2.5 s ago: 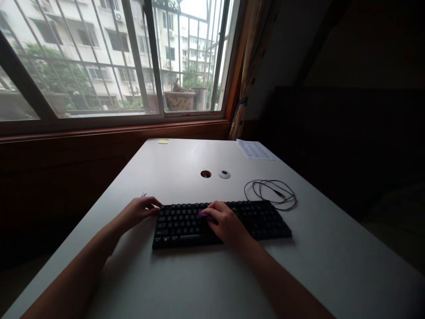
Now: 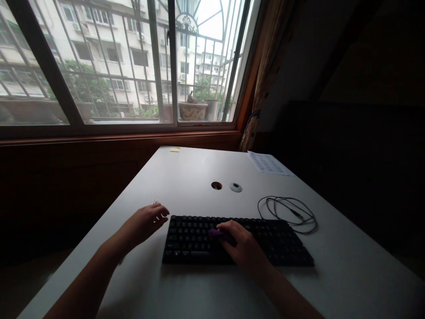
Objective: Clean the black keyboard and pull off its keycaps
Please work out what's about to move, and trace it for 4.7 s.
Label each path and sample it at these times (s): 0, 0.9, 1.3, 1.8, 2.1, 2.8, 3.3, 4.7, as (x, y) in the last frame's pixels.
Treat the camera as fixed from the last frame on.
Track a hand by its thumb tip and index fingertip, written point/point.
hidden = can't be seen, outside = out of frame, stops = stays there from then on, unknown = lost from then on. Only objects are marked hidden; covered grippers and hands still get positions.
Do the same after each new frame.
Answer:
small purple cleaning brush: (217, 234) (181, 218) (207, 221) (212, 214) (187, 223) (236, 231) (215, 224) (250, 223)
left hand: (167, 218)/(171, 218) (177, 263)/(186, 239) (179, 263)/(187, 240) (178, 263)/(186, 240) (176, 262)/(185, 236) (176, 261)/(185, 237) (177, 261)/(187, 236) (176, 257)/(186, 236)
right hand: (223, 237)/(218, 229) (190, 218)/(183, 221) (217, 224)/(208, 226) (223, 220)/(213, 216) (195, 228)/(185, 229) (248, 237)/(235, 237) (226, 230)/(212, 225) (261, 231)/(249, 224)

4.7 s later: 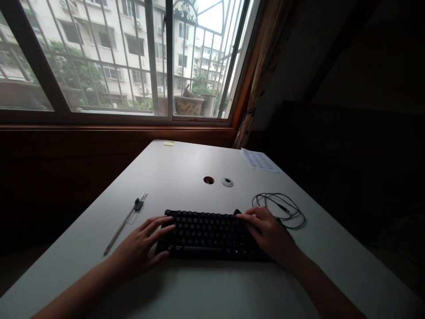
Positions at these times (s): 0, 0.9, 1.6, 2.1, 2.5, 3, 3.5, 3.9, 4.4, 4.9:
small purple cleaning brush: (239, 215) (193, 215) (247, 216) (182, 210) (188, 214) (246, 216) (291, 218) stops
left hand: (164, 249)/(175, 228) (174, 217)/(176, 213) (174, 218)/(175, 213) (174, 218)/(176, 213) (174, 217)/(176, 212) (174, 218)/(175, 213) (173, 218)/(175, 213) (170, 213)/(172, 212) stops
right hand: (250, 223)/(238, 216) (199, 218)/(191, 219) (257, 221)/(245, 220) (189, 214)/(180, 213) (194, 220)/(188, 219) (254, 221)/(243, 219) (297, 225)/(287, 215) (299, 227)/(291, 217) stops

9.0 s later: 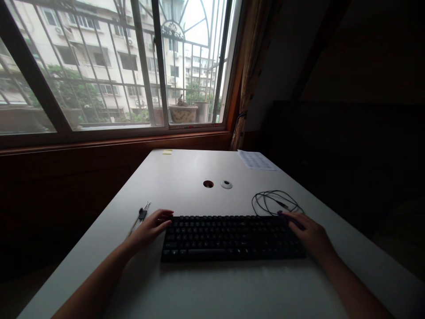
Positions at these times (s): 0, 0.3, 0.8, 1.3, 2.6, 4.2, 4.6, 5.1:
small purple cleaning brush: (284, 216) (284, 216) (284, 215) (203, 217) (240, 224) (294, 230) (271, 218) (165, 233)
left hand: (171, 222)/(174, 215) (169, 219)/(173, 215) (169, 221)/(173, 215) (162, 265)/(172, 213) (162, 262)/(173, 216) stops
right hand: (290, 223)/(283, 214) (290, 223)/(283, 214) (290, 221)/(284, 212) (210, 224)/(200, 220) (248, 231)/(237, 228) (300, 232)/(289, 229) (277, 223)/(265, 214) (169, 237)/(165, 233)

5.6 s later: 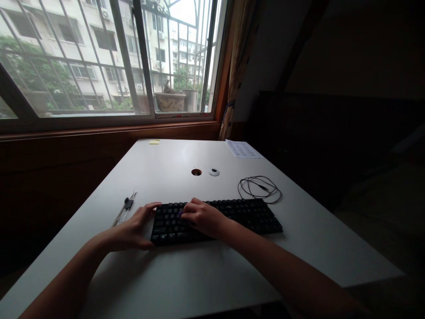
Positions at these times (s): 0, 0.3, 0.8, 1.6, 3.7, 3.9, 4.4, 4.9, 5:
small purple cleaning brush: (183, 217) (217, 212) (267, 210) (213, 205) (276, 210) (265, 212) (275, 216) (283, 217) (282, 216)
right hand: (187, 221)/(182, 220) (222, 218)/(216, 217) (272, 214)/(263, 211) (218, 209)/(208, 205) (281, 214)/(273, 210) (271, 216)/(260, 210) (281, 220)/(272, 216) (288, 221)/(279, 215) (287, 221)/(277, 214)

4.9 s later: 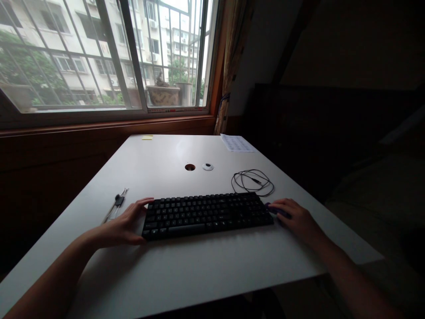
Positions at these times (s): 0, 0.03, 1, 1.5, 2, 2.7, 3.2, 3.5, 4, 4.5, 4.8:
small purple cleaning brush: (274, 209) (272, 208) (249, 211) (250, 211) (245, 202) (244, 210) (245, 211) (248, 212) (185, 222) (162, 227) (184, 225)
right hand: (278, 213)/(269, 207) (277, 212)/(268, 206) (247, 214)/(247, 217) (250, 213)/(245, 210) (255, 203)/(244, 198) (248, 214)/(243, 212) (249, 213)/(243, 210) (249, 214)/(244, 210) (187, 221)/(181, 217) (165, 227)/(159, 228) (188, 225)/(180, 226)

